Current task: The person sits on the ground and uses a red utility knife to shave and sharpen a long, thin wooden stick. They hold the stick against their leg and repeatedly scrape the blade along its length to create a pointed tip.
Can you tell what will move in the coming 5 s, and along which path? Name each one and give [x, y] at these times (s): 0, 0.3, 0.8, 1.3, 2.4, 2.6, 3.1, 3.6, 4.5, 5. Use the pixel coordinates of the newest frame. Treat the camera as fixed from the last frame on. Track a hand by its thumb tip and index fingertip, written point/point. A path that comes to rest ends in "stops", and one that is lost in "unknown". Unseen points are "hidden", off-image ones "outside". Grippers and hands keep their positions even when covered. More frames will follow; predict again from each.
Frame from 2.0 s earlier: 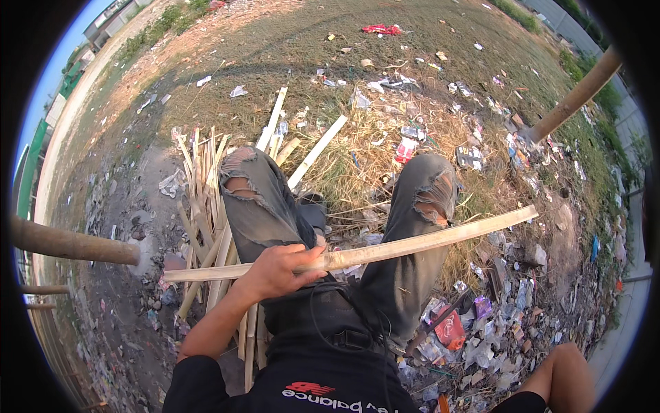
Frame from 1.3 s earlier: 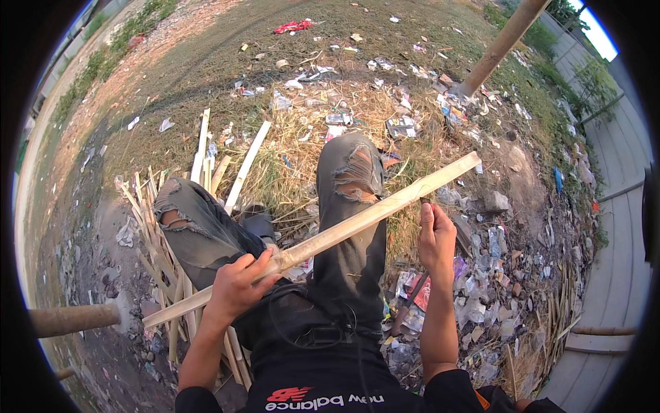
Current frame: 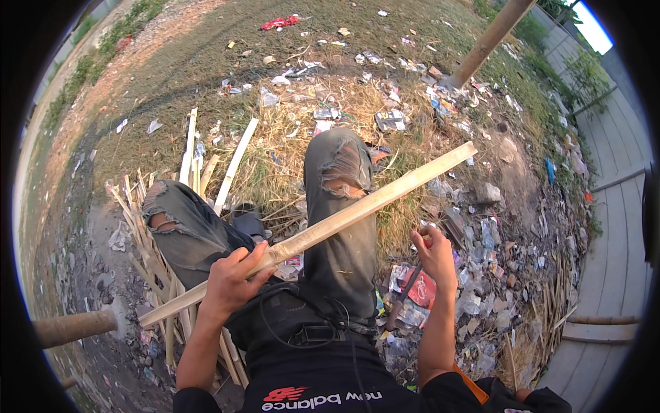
long flat bamboo stick: [291, 246] [291, 246] [293, 246] [302, 245] [321, 244] [323, 244] [326, 243] stops
red utility knife: [425, 240] [425, 245] [425, 243] [432, 245] [443, 229] [419, 254] [367, 258] [345, 260] [365, 260] [464, 262]
left hand: [270, 274]/[264, 243] [271, 272]/[265, 244] [271, 273]/[266, 243] [294, 269]/[282, 236] [306, 246]/[301, 246] [308, 246]/[303, 245] [322, 270]/[317, 240] [325, 263]/[321, 253] [322, 258]/[314, 251] [324, 269]/[318, 242]
right hand: [412, 236]/[421, 236] [405, 247]/[417, 236] [411, 257]/[427, 216] [416, 250]/[444, 197] [421, 225]/[438, 193] [387, 249]/[392, 234] [344, 253]/[348, 248] [330, 261]/[331, 247] [333, 256]/[341, 238] [488, 209]/[483, 209]

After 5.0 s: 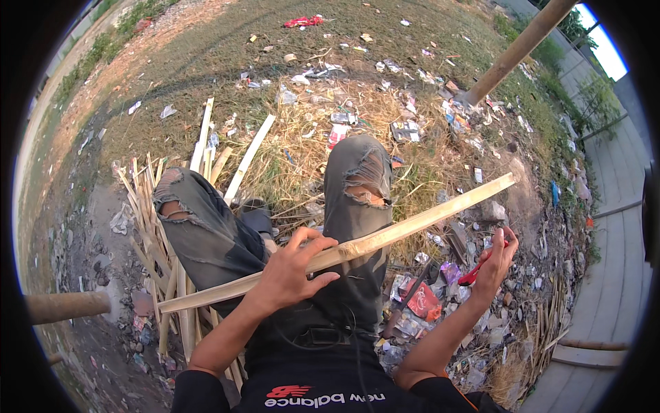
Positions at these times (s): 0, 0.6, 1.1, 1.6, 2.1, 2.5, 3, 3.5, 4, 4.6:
red utility knife: [470, 277] [402, 261] [384, 262] [371, 270] [367, 273] [363, 270] [362, 266] [358, 267] [354, 265] [361, 264]
left hand: [336, 273]/[333, 245] [333, 269]/[338, 244] [347, 266]/[348, 232] [354, 255]/[348, 235] [355, 265]/[348, 250] [356, 266]/[350, 243] [357, 261]/[340, 243] [356, 273]/[338, 254] [349, 268]/[335, 250] [356, 266]/[327, 250]
right hand: [497, 227]/[492, 226] [393, 250]/[391, 257] [381, 257]/[374, 265] [360, 271]/[363, 275] [363, 271]/[358, 285] [361, 267]/[357, 282] [356, 262]/[352, 275] [356, 269]/[354, 280] [351, 267]/[344, 277] [357, 262]/[351, 276]

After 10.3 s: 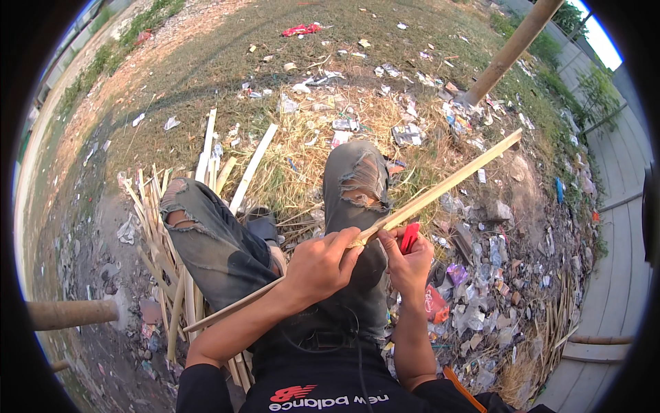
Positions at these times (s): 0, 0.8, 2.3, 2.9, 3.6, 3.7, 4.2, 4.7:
long flat bamboo stick: [356, 242] [334, 226] [342, 242] [348, 241] [344, 243] [345, 242] [350, 241] [346, 244]
red utility knife: [409, 237] [457, 232] [384, 251] [388, 250] [382, 249] [381, 248] [384, 249] [401, 257]
left hand: [358, 250]/[356, 232] [330, 237]/[321, 221] [305, 266]/[310, 238] [322, 265]/[326, 239] stops
right hand: [381, 232]/[388, 237] [428, 220]/[439, 222] [379, 247]/[381, 259] [382, 245]/[379, 257] [376, 246]/[375, 259] [376, 246]/[375, 258] [379, 246]/[378, 267] [379, 247]/[386, 245]

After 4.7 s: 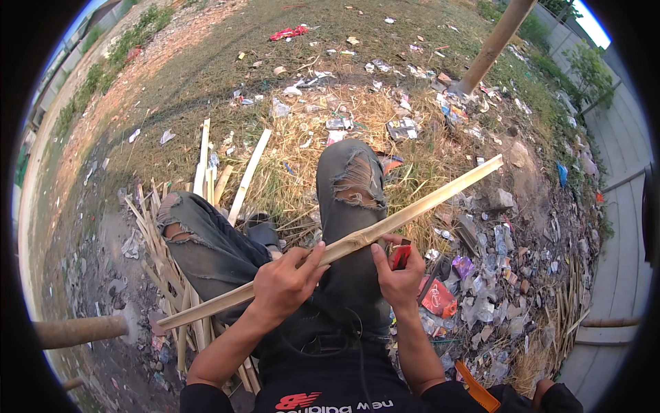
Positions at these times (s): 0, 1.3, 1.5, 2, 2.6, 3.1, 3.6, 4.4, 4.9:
red utility knife: [400, 255] [399, 244] [392, 246] [364, 260] [395, 237] [386, 239] [384, 240] [385, 230] [383, 237]
right hand: [377, 246]/[384, 244] [379, 239]/[386, 236] [374, 241]/[381, 237] [354, 261]/[366, 251] [389, 231]/[386, 241] [379, 234]/[378, 248] [381, 230]/[384, 255] [370, 228]/[385, 242] [373, 241]/[384, 241]

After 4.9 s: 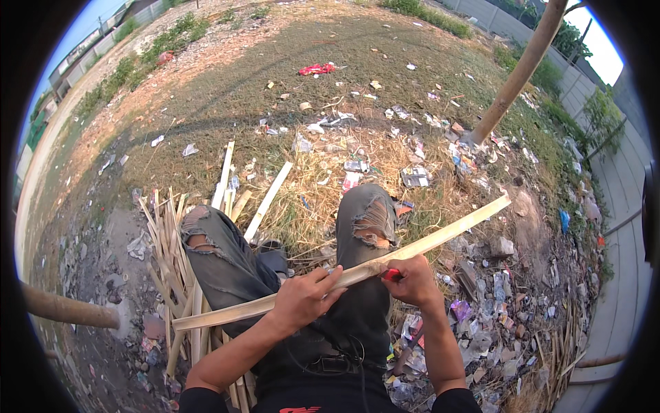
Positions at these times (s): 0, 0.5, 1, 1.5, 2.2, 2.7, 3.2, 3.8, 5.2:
long flat bamboo stick: [353, 275] [355, 273] [358, 273] [360, 272] [361, 272] [362, 275] [366, 281] [342, 252] [356, 275]
red utility knife: [392, 274] [395, 276] [458, 269] [397, 273] [393, 284] [391, 292] [417, 308] [449, 327] [390, 268]
left hand: [342, 293]/[341, 270] [349, 292]/[345, 267] [343, 295]/[338, 270] [344, 294]/[339, 269] [346, 293]/[341, 271] [346, 293]/[341, 275] [348, 298]/[347, 280] [321, 278]/[316, 264] [340, 290]/[335, 282]
right hand: [382, 277]/[392, 277] [369, 290]/[382, 290] [433, 273]/[444, 274] [399, 266]/[398, 277] [385, 265]/[387, 291] [384, 270]/[397, 298] [371, 307]/[390, 324] [466, 320]/[451, 335] [391, 263]/[393, 275]

